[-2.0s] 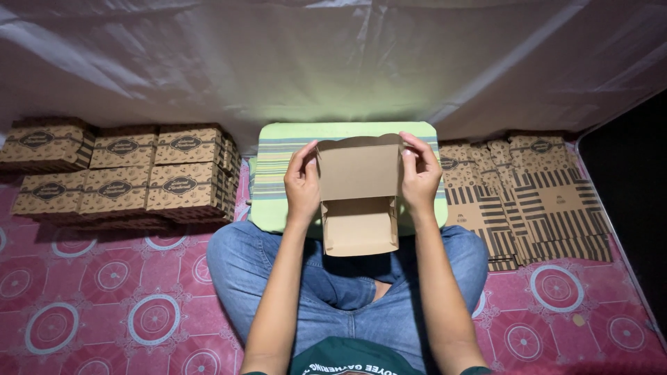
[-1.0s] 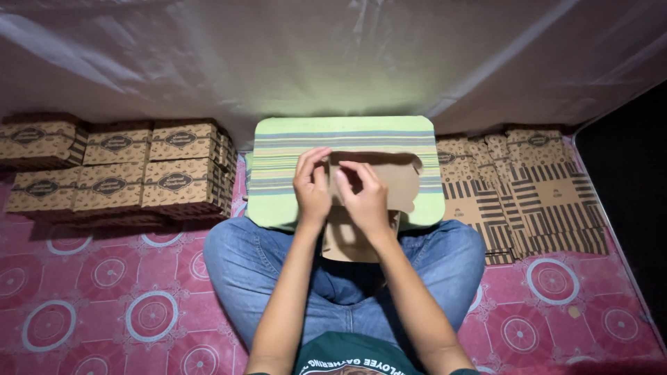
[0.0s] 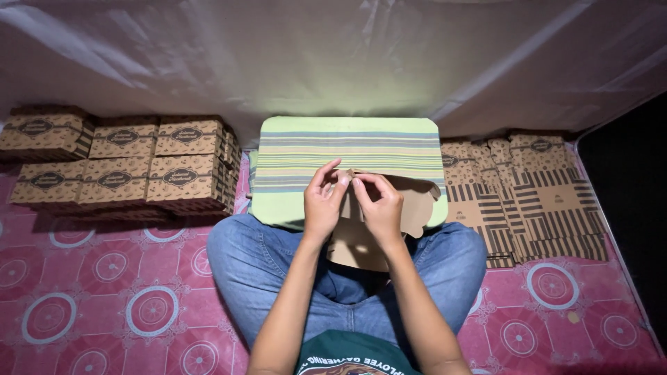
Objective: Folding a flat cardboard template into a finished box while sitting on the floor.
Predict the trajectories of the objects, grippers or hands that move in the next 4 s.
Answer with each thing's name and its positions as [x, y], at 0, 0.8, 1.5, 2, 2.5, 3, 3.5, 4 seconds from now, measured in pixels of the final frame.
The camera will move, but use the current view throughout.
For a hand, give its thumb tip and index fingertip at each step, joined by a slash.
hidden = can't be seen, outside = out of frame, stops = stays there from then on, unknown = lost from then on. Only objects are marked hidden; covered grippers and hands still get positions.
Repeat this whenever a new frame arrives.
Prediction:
left hand: [348, 179]/[339, 159] [351, 180]/[340, 162] [353, 182]/[340, 164] [356, 183]/[351, 173] stops

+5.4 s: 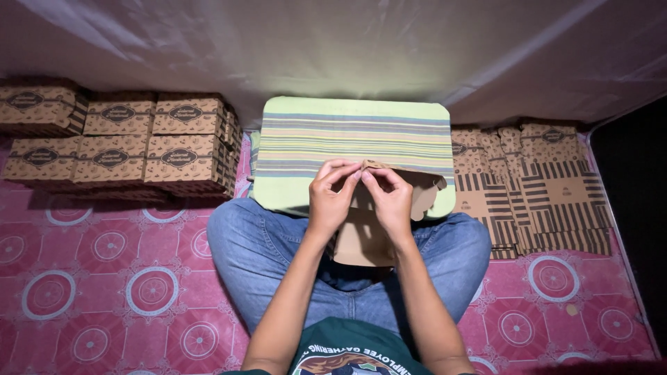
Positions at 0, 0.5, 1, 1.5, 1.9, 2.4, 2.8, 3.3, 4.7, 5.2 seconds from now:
printed brown cardboard box: [377, 211] [377, 211] [350, 205] [359, 205] [346, 204] [346, 205] [348, 206] [347, 204] [345, 205] [341, 201]
left hand: [361, 173]/[361, 164] [356, 172]/[358, 163] [310, 154]/[309, 147] [315, 155]/[307, 158] [378, 180]/[369, 174] [371, 181]/[371, 171] [371, 181]/[371, 169] [376, 182]/[373, 172] [378, 184]/[380, 172] [384, 191]/[395, 169]
right hand: [361, 176]/[363, 171] [358, 173]/[357, 167] [395, 200]/[394, 193] [409, 180]/[414, 173] [385, 179]/[386, 173] [384, 179]/[382, 177] [386, 178]/[384, 176] [382, 180]/[383, 178] [381, 184]/[381, 176] [389, 181]/[395, 171]

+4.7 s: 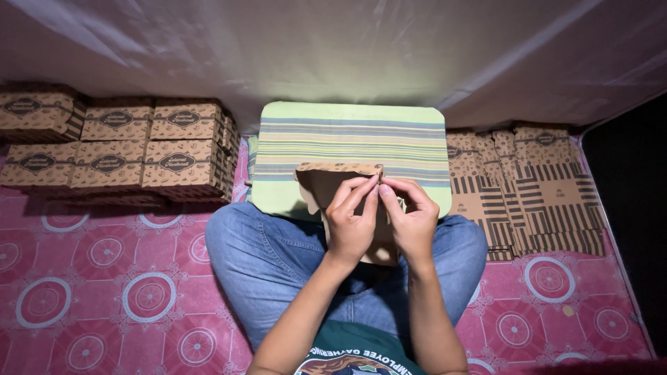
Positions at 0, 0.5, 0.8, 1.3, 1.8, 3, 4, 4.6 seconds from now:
printed brown cardboard box: [346, 208] [342, 204] [350, 195] [368, 207] [365, 165] stops
left hand: [379, 188]/[381, 176] [384, 194]/[395, 173] [391, 205]/[408, 176] [334, 177]/[319, 152] [322, 117]/[327, 105] [331, 189]/[338, 173] [340, 198]/[336, 177] [341, 193]/[332, 178]
right hand: [381, 187]/[382, 180] [389, 184]/[395, 175] [406, 179]/[412, 173] [420, 174]/[424, 171] [413, 122]/[417, 115] [399, 193]/[397, 175] [390, 200]/[395, 176] [399, 194]/[404, 176]

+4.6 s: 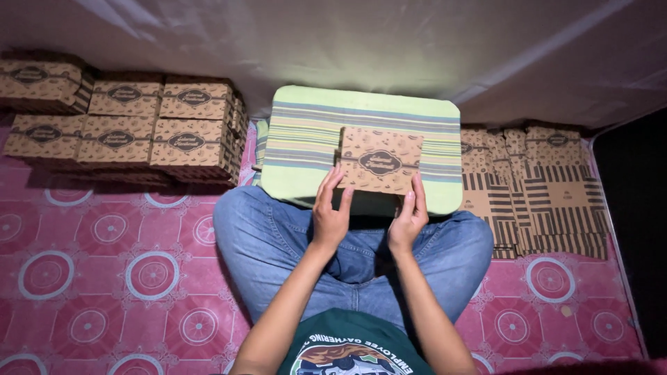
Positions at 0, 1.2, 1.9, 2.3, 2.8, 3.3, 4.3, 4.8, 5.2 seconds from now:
printed brown cardboard box: [380, 161] [195, 114] [87, 82] [104, 74] stops
flat cardboard box template: [478, 190] [478, 190] [478, 190] [478, 190] [478, 190] [478, 190] [471, 170] [479, 172] [525, 161]
left hand: [352, 188]/[343, 172] [175, 144]/[169, 149] [60, 90]/[70, 108] [114, 95]/[92, 85] [324, 131]/[312, 107] [329, 132]/[316, 106] [335, 131]/[322, 110] [330, 139]/[318, 119] [333, 136]/[324, 119]
right hand: [410, 191]/[416, 174] [390, 190]/[392, 177] [393, 191]/[394, 174] [397, 193]/[398, 176] [403, 130]/[420, 112] [470, 154]/[494, 151] [492, 154]/[495, 155] [512, 168]/[516, 167] [564, 154]/[569, 154]

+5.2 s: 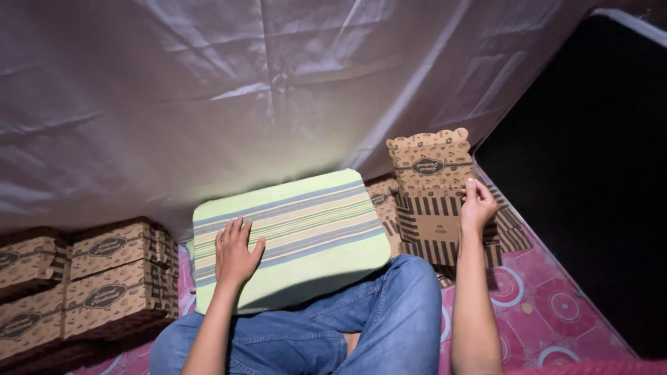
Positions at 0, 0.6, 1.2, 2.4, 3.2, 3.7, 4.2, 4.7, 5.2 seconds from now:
flat cardboard box template: [438, 203] [313, 236] [266, 267] [265, 264] [270, 261] [246, 271] [251, 266] [248, 269] [241, 270]
left hand: [263, 238]/[250, 224] [236, 242]/[248, 238] [241, 284]/[216, 271] [227, 291]/[208, 272] [226, 244]/[204, 228] [226, 245]/[205, 228] [226, 244]/[205, 227] [227, 245]/[206, 228] [249, 254]/[206, 226]
right hand: [470, 179]/[474, 178] [307, 277]/[294, 274] [344, 266]/[357, 246] [340, 271]/[355, 242] [331, 259]/[361, 221] [306, 264]/[313, 241] [286, 236]/[308, 208] [310, 230]/[318, 192] [312, 221]/[313, 203]

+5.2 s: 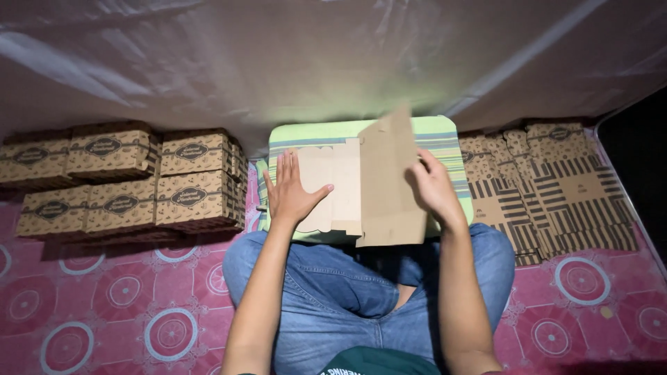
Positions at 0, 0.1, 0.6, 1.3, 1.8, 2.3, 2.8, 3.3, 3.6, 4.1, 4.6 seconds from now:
flat cardboard box template: [356, 187] [356, 187] [325, 188] [324, 187] [326, 187] [335, 185] [378, 181] [400, 184] [411, 186] stops
left hand: [332, 188]/[295, 155] [332, 187]/[295, 156] [304, 182]/[304, 155] [300, 176]/[305, 154] [294, 173]/[296, 148] [299, 194]/[290, 170] [300, 212]/[295, 192] [358, 205]/[343, 185] [385, 207]/[370, 172] [425, 176]/[412, 155] [431, 208]/[414, 182]
right hand: [408, 166]/[408, 150] [381, 162]/[379, 148] [334, 225]/[346, 195] [332, 168]/[350, 143] [315, 265]/[338, 218] [369, 225]/[371, 222] [418, 224]/[414, 229] [403, 237]/[400, 241] stops

